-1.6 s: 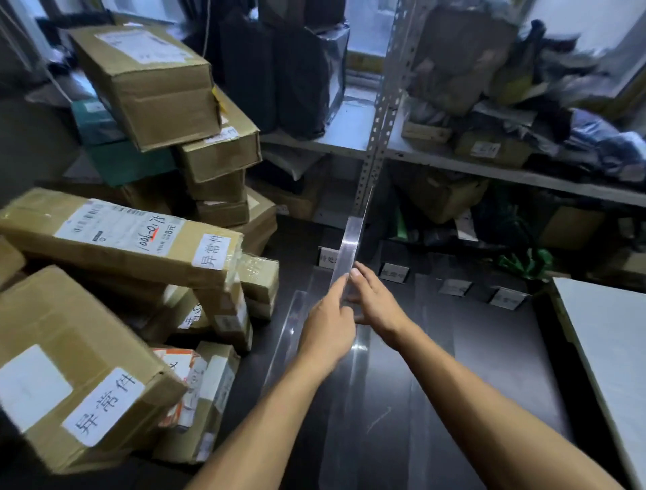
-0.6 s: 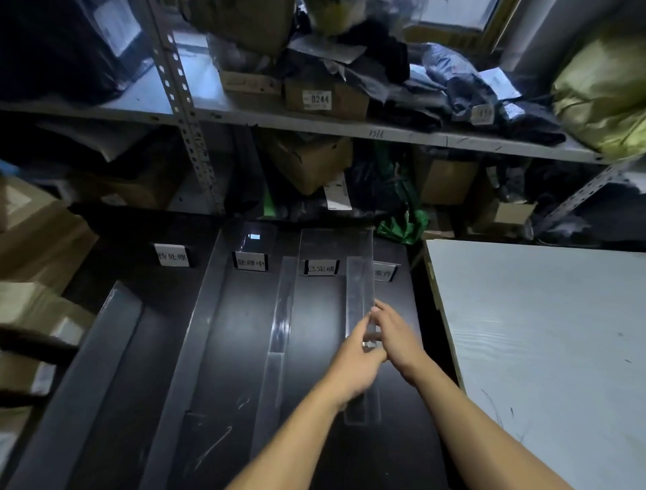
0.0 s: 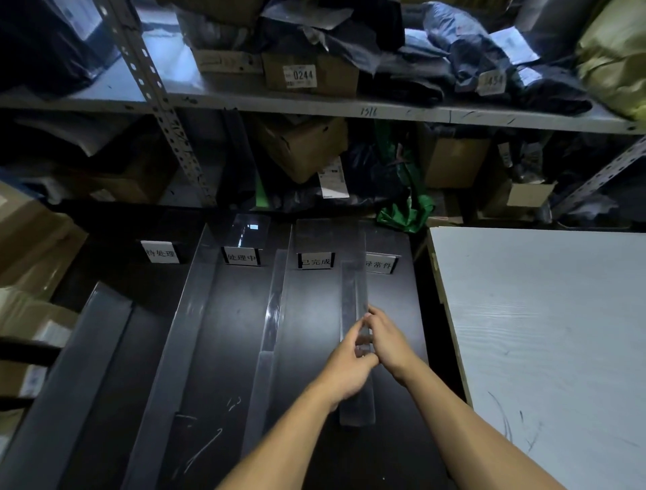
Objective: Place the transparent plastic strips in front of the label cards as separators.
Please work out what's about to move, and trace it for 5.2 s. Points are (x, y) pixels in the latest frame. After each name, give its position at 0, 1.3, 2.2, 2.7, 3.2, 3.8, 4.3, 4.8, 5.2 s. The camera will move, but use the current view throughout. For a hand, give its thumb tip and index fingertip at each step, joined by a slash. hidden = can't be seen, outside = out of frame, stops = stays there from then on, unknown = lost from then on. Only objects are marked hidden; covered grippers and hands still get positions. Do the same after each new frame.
transparent plastic divider strip: (69, 384) (69, 384) (69, 384) (65, 409) (42, 374) (238, 332) (341, 432) (352, 450) (351, 447)
left hand: (374, 358)/(371, 316) (217, 334)/(223, 313) (11, 470)/(18, 423) outside outside outside/(191, 409) outside outside outside
right hand: (368, 315)/(362, 301) (229, 328)/(244, 299) outside/(37, 432) outside/(12, 437) outside (174, 431)/(158, 381) outside/(336, 465) outside/(364, 474) outside/(367, 480)

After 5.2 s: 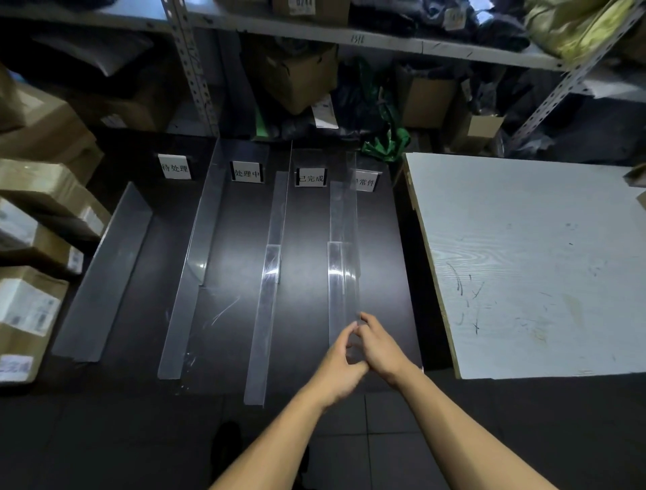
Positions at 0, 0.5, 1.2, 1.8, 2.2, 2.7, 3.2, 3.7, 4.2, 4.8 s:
transparent plastic divider strip: (343, 308) (338, 288) stops
transparent plastic divider strip: (105, 273) (105, 273) (105, 273) (105, 273) (111, 239) (110, 173) (287, 141) (407, 208) (396, 236) (396, 244)
left hand: (367, 364)/(357, 322) (366, 346)/(353, 304) (173, 219)/(171, 198) (83, 287)/(93, 257) (59, 249)/(67, 234) (60, 171)/(69, 148) (292, 148)/(296, 101) (442, 198)/(435, 172) (427, 228)/(423, 204) (431, 234)/(420, 212)
right hand: (359, 325)/(357, 310) (361, 314)/(366, 298) (189, 213)/(198, 192) (85, 261)/(108, 244) (72, 255)/(106, 242) (71, 152)/(101, 150) (285, 104)/(284, 93) (433, 171)/(426, 165) (422, 201)/(413, 196) (421, 208)/(416, 205)

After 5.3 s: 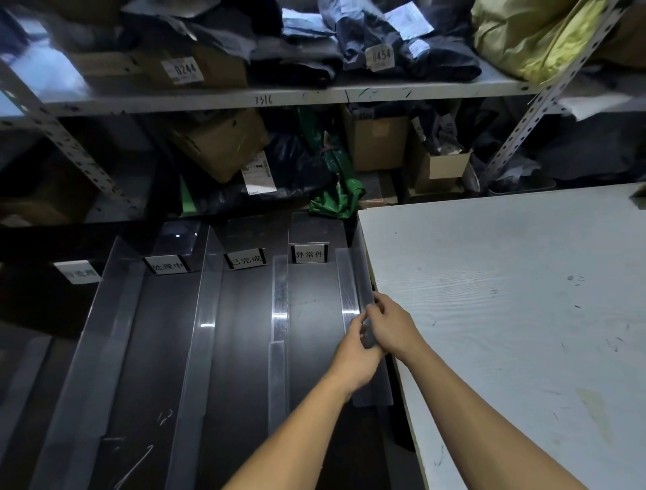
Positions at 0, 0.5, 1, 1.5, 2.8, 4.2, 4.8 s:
transparent plastic divider strip: (22, 389) (22, 389) (22, 389) (22, 389) outside (362, 476) (373, 483)
left hand: (386, 342)/(371, 308) (384, 345)/(371, 316) (346, 323)/(341, 298) (167, 313)/(169, 292) outside outside/(378, 477) outside/(388, 477)
right hand: (370, 303)/(372, 289) (365, 308)/(367, 289) (360, 294)/(369, 274) (169, 304)/(180, 272) outside outside/(369, 449) outside/(384, 451)

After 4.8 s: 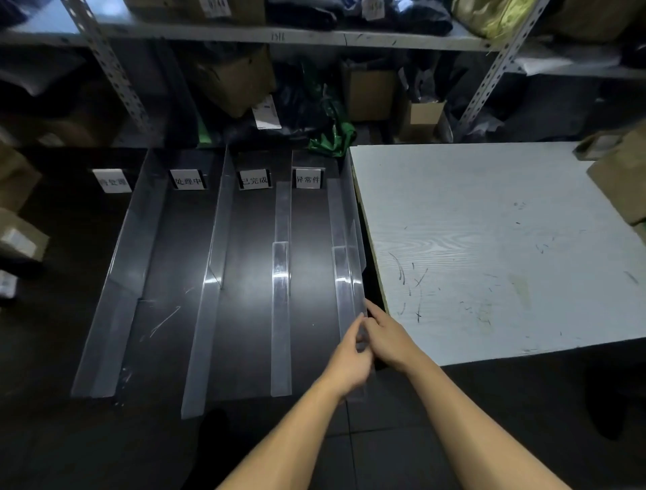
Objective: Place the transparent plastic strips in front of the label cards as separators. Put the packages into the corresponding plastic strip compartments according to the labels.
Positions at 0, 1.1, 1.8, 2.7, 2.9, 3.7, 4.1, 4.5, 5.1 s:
transparent plastic divider strip: (351, 315) (367, 320) stops
long narrow cardboard box: outside outside outside outside outside outside (65, 183) (260, 182) (315, 208)
left hand: (375, 344)/(362, 310) (296, 239)/(295, 211) outside outside outside outside (6, 225)/(6, 193) (246, 224)/(250, 196) (294, 198)/(289, 193)
right hand: (365, 316)/(361, 294) (308, 227)/(315, 198) outside outside outside outside (33, 237)/(48, 207) (224, 255)/(284, 199) (299, 250)/(341, 226)

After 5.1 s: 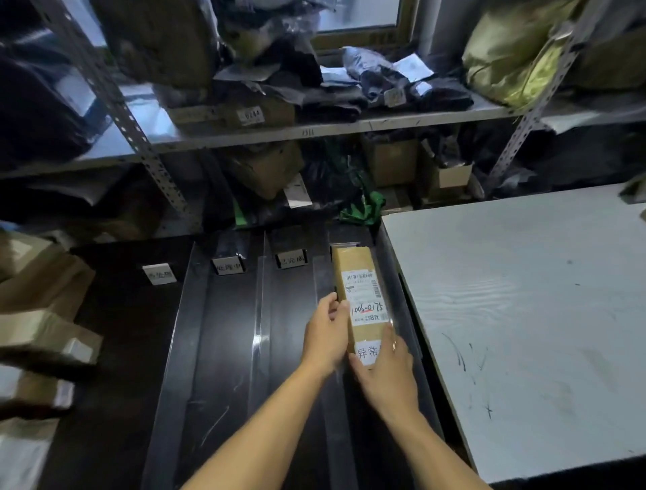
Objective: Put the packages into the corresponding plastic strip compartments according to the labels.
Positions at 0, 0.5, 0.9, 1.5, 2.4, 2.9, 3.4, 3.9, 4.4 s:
left hand: (344, 300)/(336, 290) (331, 296)/(327, 291) (326, 301)/(323, 296) (321, 307)/(318, 301) (3, 303)/outside outside outside unknown
right hand: (352, 352)/(392, 319) (349, 346)/(382, 318) (343, 349)/(377, 323) (356, 349)/(373, 328) (34, 306)/(36, 256) outside outside outside outside

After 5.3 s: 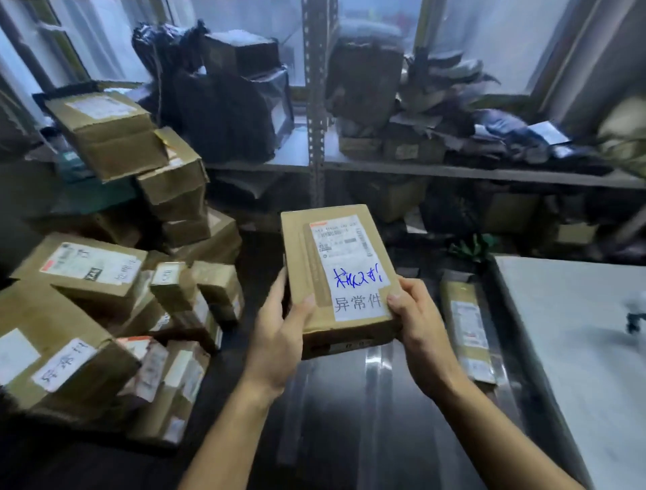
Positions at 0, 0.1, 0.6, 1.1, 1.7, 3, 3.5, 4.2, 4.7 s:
cardboard box with blue handwriting on label: (338, 275) (380, 286) (533, 358) (587, 436) (559, 452) (536, 445) (546, 449) (593, 474) hidden
left hand: (316, 296)/(311, 262) (362, 306)/(357, 271) (508, 368)/(507, 336) (569, 462)/(547, 411) (531, 469)/(521, 430) (506, 458)/(479, 407) (510, 456)/(487, 407) (434, 365)/(414, 329) (189, 300)/(176, 275)
right hand: (389, 293)/(380, 281) (436, 314)/(424, 298) (593, 407)/(568, 371) outside/(638, 456) (606, 483)/(589, 470) outside/(516, 444) outside/(516, 443) (453, 385)/(450, 330) (223, 303)/(225, 260)

